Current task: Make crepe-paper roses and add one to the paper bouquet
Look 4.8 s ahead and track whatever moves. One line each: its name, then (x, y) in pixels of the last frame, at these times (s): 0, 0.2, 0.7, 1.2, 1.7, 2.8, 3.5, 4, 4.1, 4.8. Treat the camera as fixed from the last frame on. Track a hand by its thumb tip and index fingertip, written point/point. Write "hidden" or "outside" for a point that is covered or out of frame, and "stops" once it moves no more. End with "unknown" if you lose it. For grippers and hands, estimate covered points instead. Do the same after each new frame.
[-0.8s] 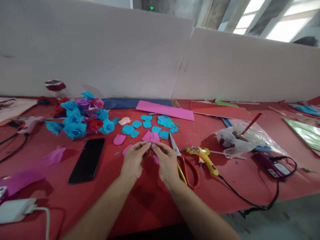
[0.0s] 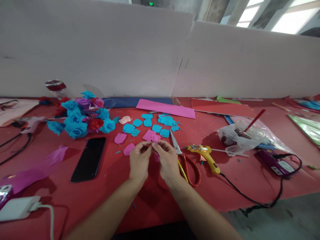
left hand: (154, 145)/(153, 143) (157, 146)/(155, 143) (151, 141)/(149, 138) (152, 144)/(151, 143) (151, 143)/(149, 143) (152, 145)/(150, 144) (147, 141)/(146, 133) (151, 145)/(149, 144) stops
right hand: (154, 144)/(155, 143) (156, 143)/(156, 143) (153, 145)/(153, 144) (153, 146)/(153, 147) (152, 148)/(151, 147) stops

